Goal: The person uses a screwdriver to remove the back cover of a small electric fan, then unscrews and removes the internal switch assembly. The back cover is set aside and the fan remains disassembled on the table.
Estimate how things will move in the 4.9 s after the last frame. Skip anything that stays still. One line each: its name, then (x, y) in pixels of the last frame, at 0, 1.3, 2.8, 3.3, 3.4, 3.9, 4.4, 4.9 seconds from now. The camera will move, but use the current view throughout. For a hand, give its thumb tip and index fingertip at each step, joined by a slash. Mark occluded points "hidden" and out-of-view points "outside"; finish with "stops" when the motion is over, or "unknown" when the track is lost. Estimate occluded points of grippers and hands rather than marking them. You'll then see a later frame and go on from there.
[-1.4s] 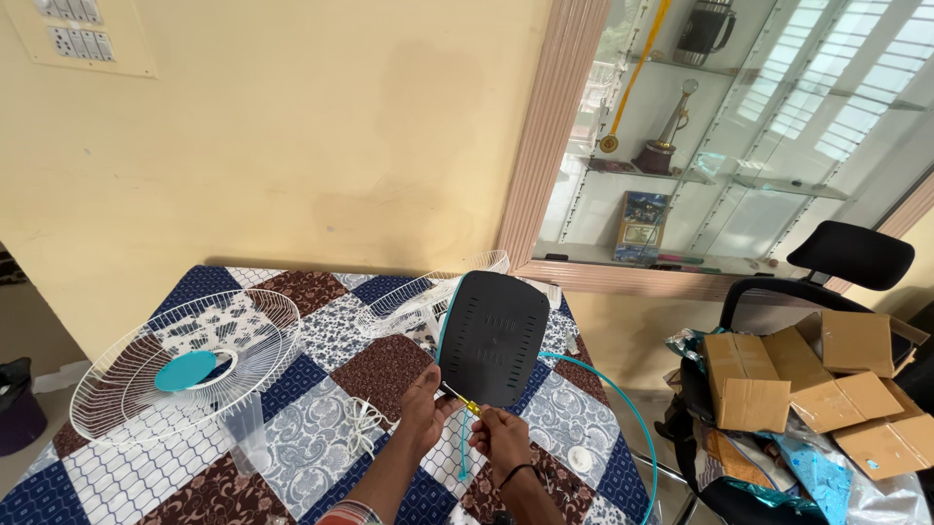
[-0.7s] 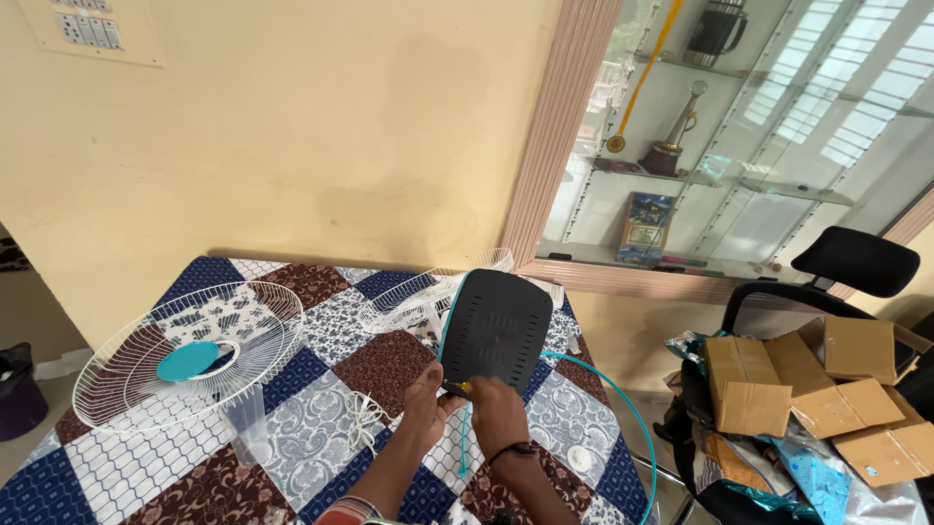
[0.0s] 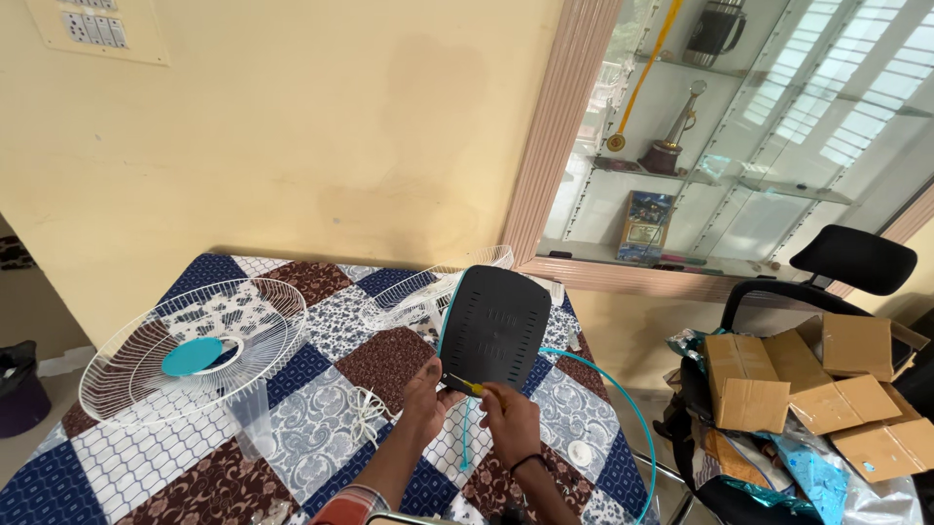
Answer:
right hand: (486, 393)/(483, 386) (479, 397)/(473, 380) (489, 403)/(476, 414) (488, 403)/(476, 415) (488, 403)/(476, 415) (485, 403)/(473, 416) (482, 389)/(479, 390) (478, 391)/(475, 390)

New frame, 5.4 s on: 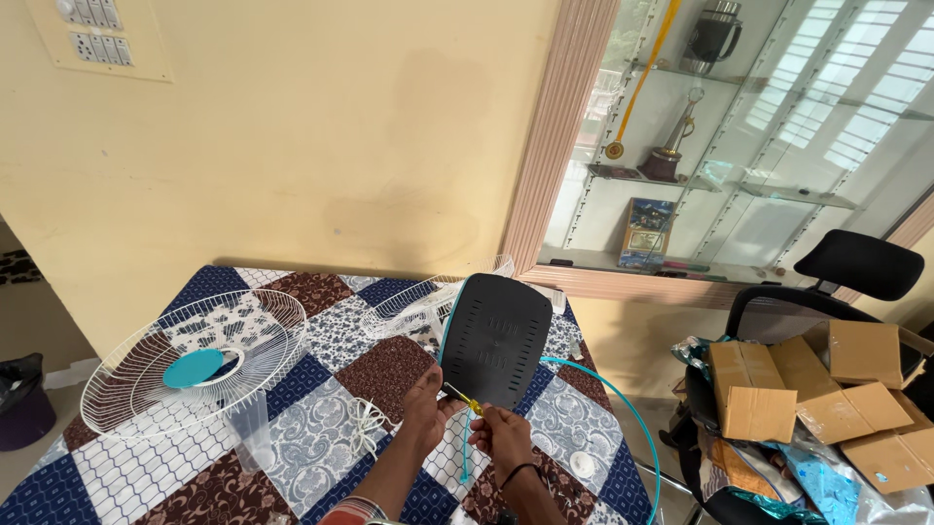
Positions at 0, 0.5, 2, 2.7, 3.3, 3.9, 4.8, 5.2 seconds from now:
yellow-handled screwdriver: (474, 405) (474, 406) (471, 410) (472, 405) (458, 394) (566, 486) (555, 513) (551, 509)
black fan base cover: (496, 341) (496, 342) (495, 342) (497, 342) (493, 343) (491, 360) stops
left hand: (435, 370)/(445, 364) (436, 369)/(445, 363) (435, 370)/(444, 364) (436, 370)/(443, 367) (433, 370)/(438, 365) (440, 388)/(438, 382) (432, 385)/(430, 388) (420, 380)/(432, 384)
right hand: (488, 406)/(477, 417) (487, 404)/(476, 412) (485, 412)/(474, 421) (483, 406)/(475, 412) (474, 411)/(465, 394) (570, 492)/(572, 481) outside (530, 489)/(532, 477)

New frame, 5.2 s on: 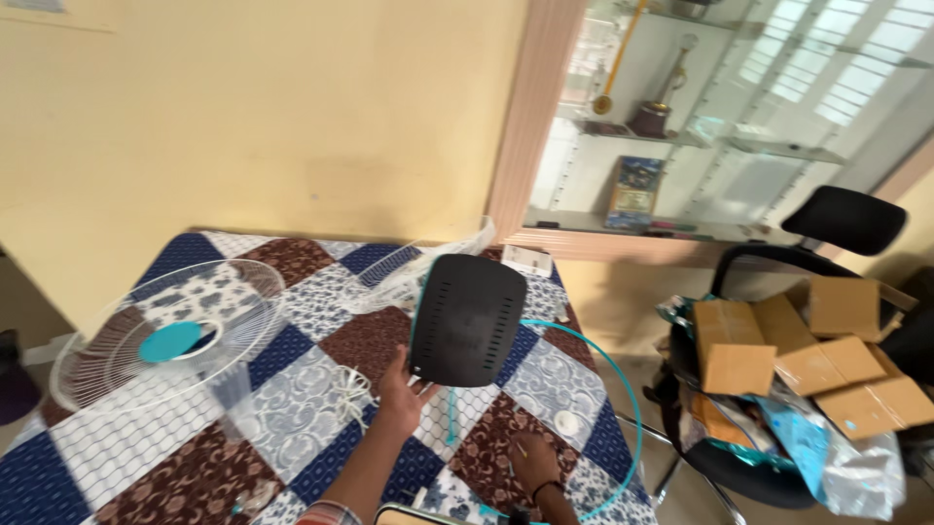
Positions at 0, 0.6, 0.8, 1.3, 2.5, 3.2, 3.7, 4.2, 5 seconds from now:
black fan base cover: (467, 321) (465, 311) (467, 310) (471, 311) (475, 309) (471, 312) (468, 315) (460, 322) (448, 320)
teal and white table fan: (414, 284) (407, 288) (409, 285) (412, 284) (415, 284) (411, 284) (412, 281) (407, 282) (391, 283)
left hand: (399, 347)/(413, 350) (392, 343)/(409, 333) (393, 341)/(411, 332) (407, 341)/(413, 333) (415, 333)/(418, 331) (409, 340)/(412, 334) (429, 336)/(430, 340) (419, 340)/(425, 349) (405, 344)/(418, 348)
right hand: (512, 447)/(514, 436) (434, 362)/(432, 357) (419, 359)/(422, 360) (414, 349)/(420, 362) (438, 345)/(441, 360) (416, 351)/(422, 366) (418, 364)/(418, 366) (415, 375)/(418, 374) (408, 380)/(416, 381)

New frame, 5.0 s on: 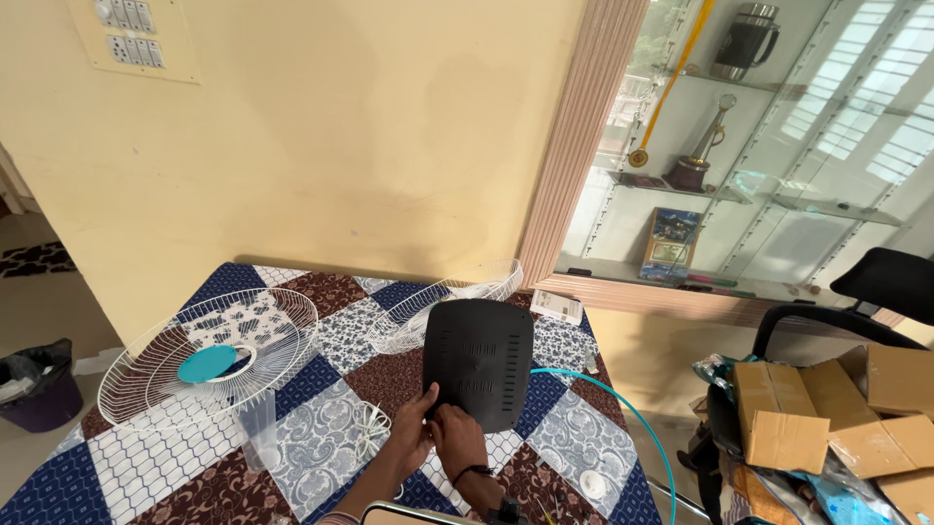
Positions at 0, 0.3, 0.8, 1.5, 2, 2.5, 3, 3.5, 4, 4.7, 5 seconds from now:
black fan base cover: (477, 363) (479, 362) (483, 360) (483, 361) (486, 365) (483, 370) (485, 373) (474, 389) (451, 435) (444, 471) (440, 471)
teal and white table fan: (423, 321) (425, 320) (427, 325) (427, 323) (431, 324) (427, 326) (429, 327) (443, 318) (454, 354) (447, 377) (439, 379)
left hand: (432, 384)/(445, 389) (433, 382)/(446, 386) (435, 381)/(447, 384) (434, 382)/(445, 382) (435, 384)/(448, 386) (434, 389)/(449, 387) (436, 391)/(449, 390) (423, 409)/(435, 408) (403, 452)/(406, 450) (385, 454)/(395, 449) (378, 414)/(383, 410)
right hand: (433, 422)/(441, 424) (437, 423)/(442, 420) (434, 419)/(449, 418) (438, 419)/(446, 423) (449, 433)/(449, 429) (440, 436)/(443, 433) (434, 434)/(439, 443) (464, 437)/(465, 442) (487, 453)/(489, 462) (496, 481)/(496, 486) (518, 462)/(523, 469)

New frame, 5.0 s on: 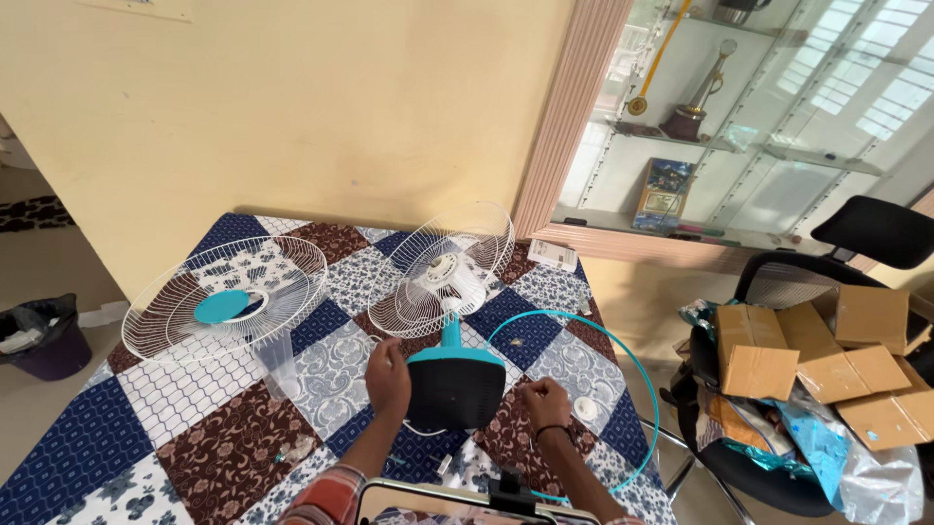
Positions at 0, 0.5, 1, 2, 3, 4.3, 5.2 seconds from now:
black fan base cover: (454, 394) (458, 402) (449, 409) (482, 396) stops
teal and white table fan: (451, 314) (458, 324) (460, 325) (481, 319) (481, 319) (465, 323) (470, 319)
left hand: (395, 345)/(399, 342) (483, 387)/(485, 371) (488, 415)/(485, 370) (540, 446)/(532, 430) (529, 426)/(522, 399) (430, 380)/(420, 366) (431, 385)/(420, 384)
right hand: (523, 387)/(528, 393) (569, 425)/(571, 429) (596, 479)/(596, 479) (593, 440)/(586, 437) (557, 417)/(551, 411) (518, 411)/(519, 390) (516, 398)/(521, 392)

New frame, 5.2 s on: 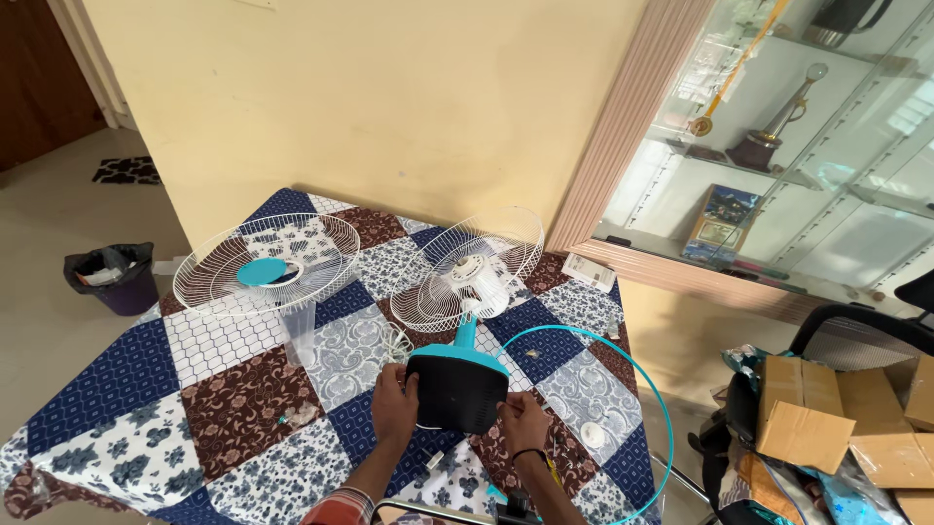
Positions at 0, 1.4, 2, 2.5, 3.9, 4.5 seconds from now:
black fan base cover: (457, 394) (463, 407) (474, 371) (426, 347) (302, 364) (241, 363)
left hand: (414, 372)/(403, 370) (412, 380)/(410, 368) (405, 377)/(409, 399) (334, 339)/(373, 352) (274, 391)/(266, 388) (222, 390)/(202, 386)
right hand: (500, 403)/(506, 399) (508, 403)/(516, 397) (527, 392)/(524, 391) (480, 374)/(485, 367) (361, 372)/(366, 360) (329, 362)/(327, 362)

